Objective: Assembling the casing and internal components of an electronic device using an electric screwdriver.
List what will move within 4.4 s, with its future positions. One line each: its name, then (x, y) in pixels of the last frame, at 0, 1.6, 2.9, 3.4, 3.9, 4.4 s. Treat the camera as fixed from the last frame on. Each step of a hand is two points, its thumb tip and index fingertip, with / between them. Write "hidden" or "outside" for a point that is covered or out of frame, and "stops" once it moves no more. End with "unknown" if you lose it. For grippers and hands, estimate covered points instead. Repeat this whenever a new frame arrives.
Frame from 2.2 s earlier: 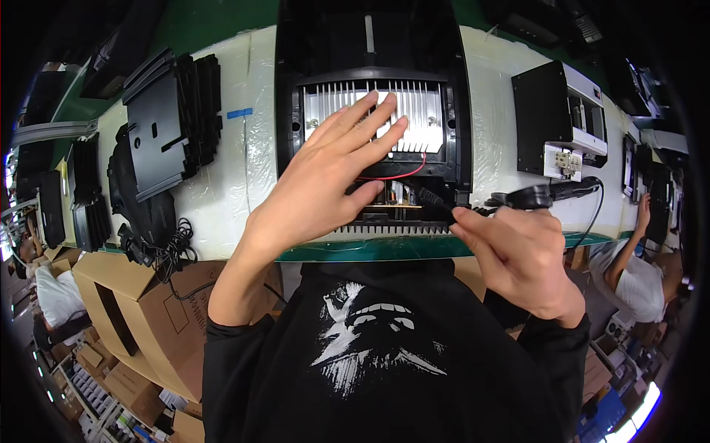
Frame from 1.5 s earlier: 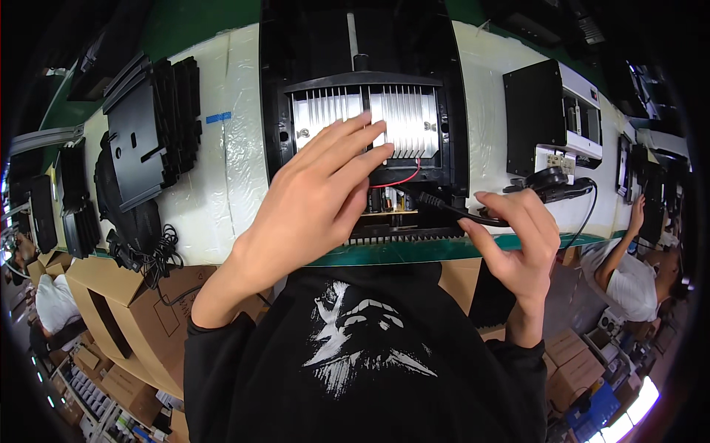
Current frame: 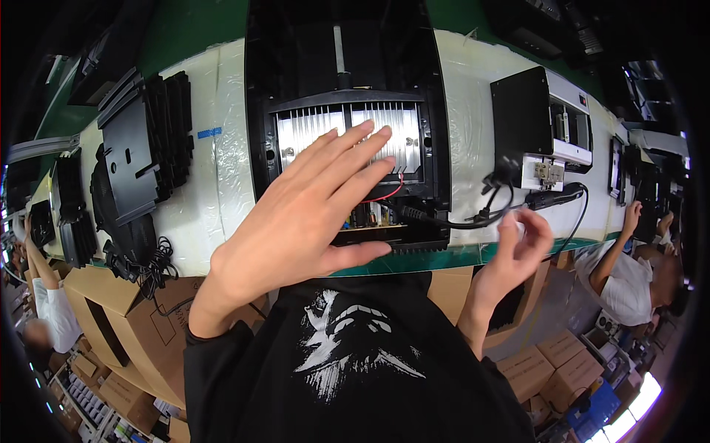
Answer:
black device casing with heat sinks: (346, 105) (343, 89) (354, 96) (349, 98) stops
black bundled power cord: (496, 199) (574, 222) (534, 288) (471, 249) (487, 216) (469, 212)
left hand: (372, 239)/(395, 159) (420, 239)/(432, 137) (430, 218)/(448, 199) (424, 216)/(434, 200) (425, 210)/(438, 195) (410, 221)/(438, 205)
right hand: (508, 217)/(518, 207) (539, 188)/(482, 225) (522, 295)/(536, 270) (452, 245)/(476, 224) (459, 210)/(473, 222) (457, 215)/(477, 226)

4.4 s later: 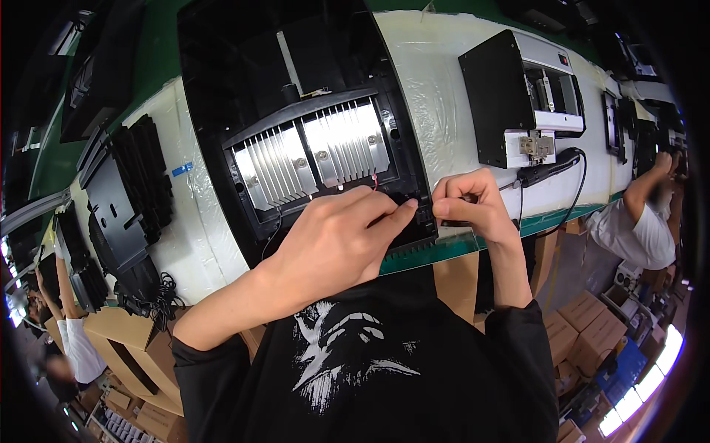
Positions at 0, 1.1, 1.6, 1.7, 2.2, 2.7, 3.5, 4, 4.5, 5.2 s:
black device casing with heat sinks: (302, 114) (323, 103) (309, 122) (308, 125) (308, 125) (308, 125) (311, 129) (307, 129) stops
black bundled power cord: (449, 206) (471, 255) stops
black plastic panel with cutouts: (113, 206) (113, 206) (112, 191) (109, 188) (229, 208) (279, 19) (274, 70) (263, 77) (282, 97) (314, 91)
left hand: (384, 228)/(409, 207) (305, 215)/(310, 183) (141, 200)/(94, 197) (138, 200)/(91, 196) (125, 307)/(142, 181) (221, 164)/(207, 125) (226, 136)/(206, 94) (222, 140)/(205, 96) unknown
right hand: (436, 212)/(460, 220) (453, 196)/(442, 160) (415, 245)/(422, 198) (416, 237)/(425, 184) (375, 247)/(358, 146) (425, 102)/outside (385, 66)/(303, 23) (372, 64)/(278, 31) (331, 88)/(301, 67) (575, 132)/(586, 116)

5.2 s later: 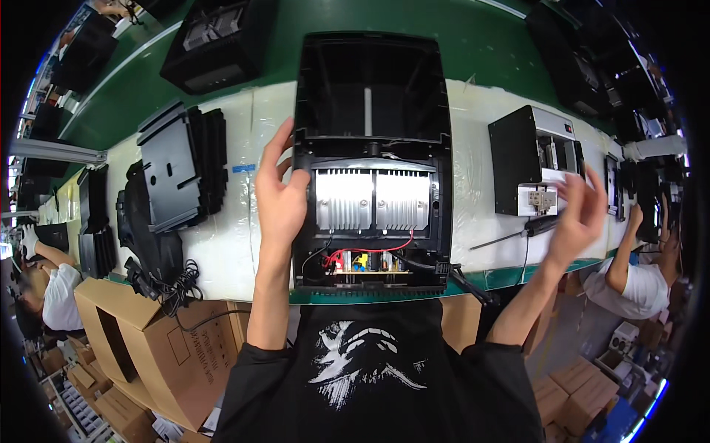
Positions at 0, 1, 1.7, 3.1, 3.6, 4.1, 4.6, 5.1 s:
black device casing with heat sinks: (372, 164) (380, 149) (387, 145) (397, 152) (395, 151) (392, 154) (391, 154) (392, 148)
black electric screwdriver: (541, 225) (641, 309) (628, 300) (630, 363) (577, 318) (570, 304) (569, 290) (642, 349)
left hand: (302, 174)/(292, 124) (323, 239)/(294, 181) (328, 233)/(301, 174) (345, 230)/(324, 165) (341, 231)/(319, 168) (340, 235)/(314, 173) (341, 233)/(316, 171) (340, 232)/(318, 168)
right hand: (570, 182)/(580, 169) (661, 334)/(662, 302) (639, 356)/(648, 280) unknown

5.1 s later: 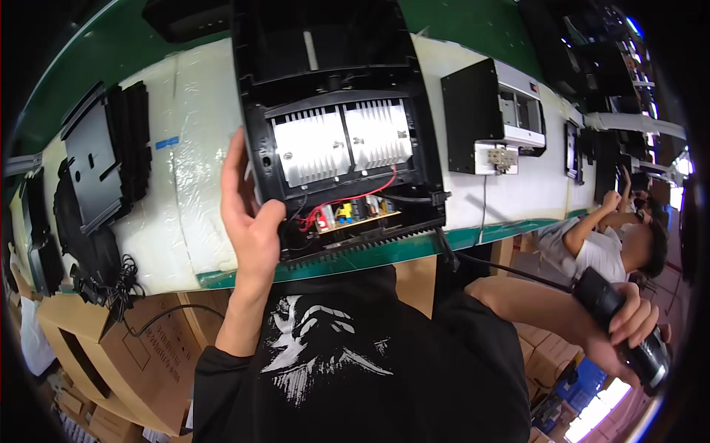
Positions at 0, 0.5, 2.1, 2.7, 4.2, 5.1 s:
black device casing with heat sinks: (335, 102) (339, 105) (324, 109) (327, 106) (296, 102) (312, 162)
black electric screwdriver: (619, 323) (611, 260) (572, 411) (419, 356) (342, 348) (604, 309)
left hand: (277, 203)/(247, 130) (279, 211)/(247, 129) (290, 194)/(260, 126) (287, 196)/(258, 125) (298, 191)/(258, 129) (215, 98)/(277, 73)
right hand: (619, 395)/(654, 338) (622, 317)/(636, 246) unknown

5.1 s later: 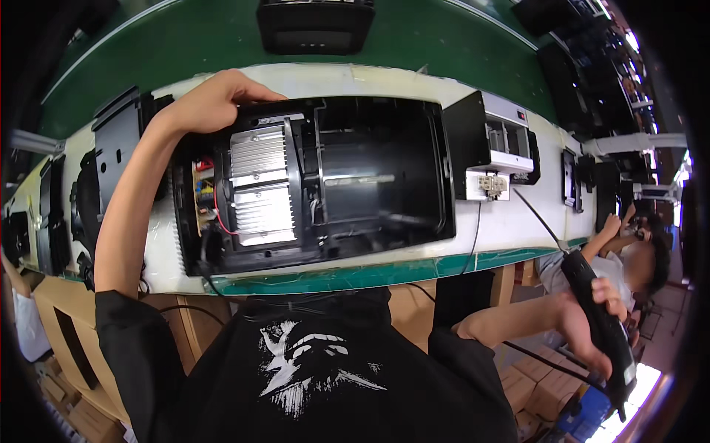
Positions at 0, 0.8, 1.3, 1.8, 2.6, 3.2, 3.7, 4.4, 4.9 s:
black device casing with heat sinks: (313, 183) (350, 197) (348, 198) (336, 204) (330, 212) (335, 214) (339, 206) (340, 200) (337, 199)
black electric screwdriver: (599, 321) (591, 153) (607, 206) (623, 299) (529, 248) (501, 223) (508, 209) (607, 323) (609, 276)
left hand: (233, 119)/(287, 102) (406, 121)/(427, 131) (315, 283)/(284, 221) (279, 293)/(270, 231) (273, 303)/(254, 256) (273, 305)/(252, 252) (278, 296)/(260, 247) (281, 287)/(264, 234) (278, 287)/(261, 231)
right hand: (596, 382)/(635, 325) (635, 141)/(609, 111) (649, 195)/(632, 163) (646, 325)/(656, 281) (530, 295)/(547, 286) (497, 265)/(515, 250) (565, 233)/(508, 201) (617, 396)/(657, 320) (623, 332)/(646, 261)

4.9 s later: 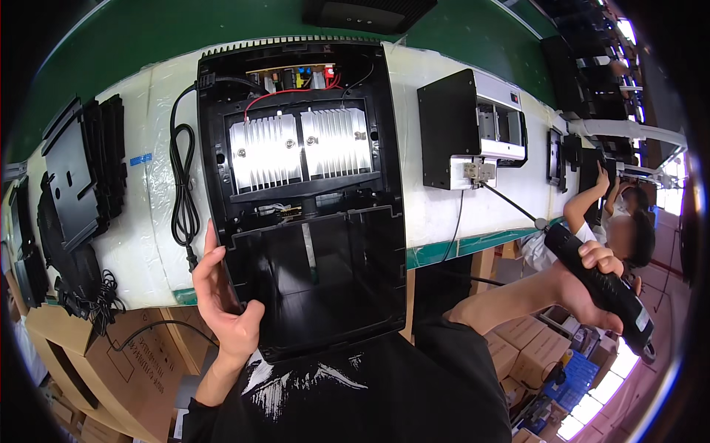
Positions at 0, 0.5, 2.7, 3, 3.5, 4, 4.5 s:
black device casing with heat sinks: (305, 199) (306, 198) (295, 209) (296, 208) (294, 199) (281, 203) (268, 207)
black electric screwdriver: (599, 282) (601, 144) (557, 371) (387, 310) (170, 274) (180, 317) (166, 333)
left hand: (250, 301)/(222, 248) (249, 300)/(212, 242) (269, 297)/(227, 225) (266, 297)/(229, 227) (263, 302)/(228, 228) unknown
right hand: (609, 341)/(638, 275) (646, 156)/(617, 101) unknown

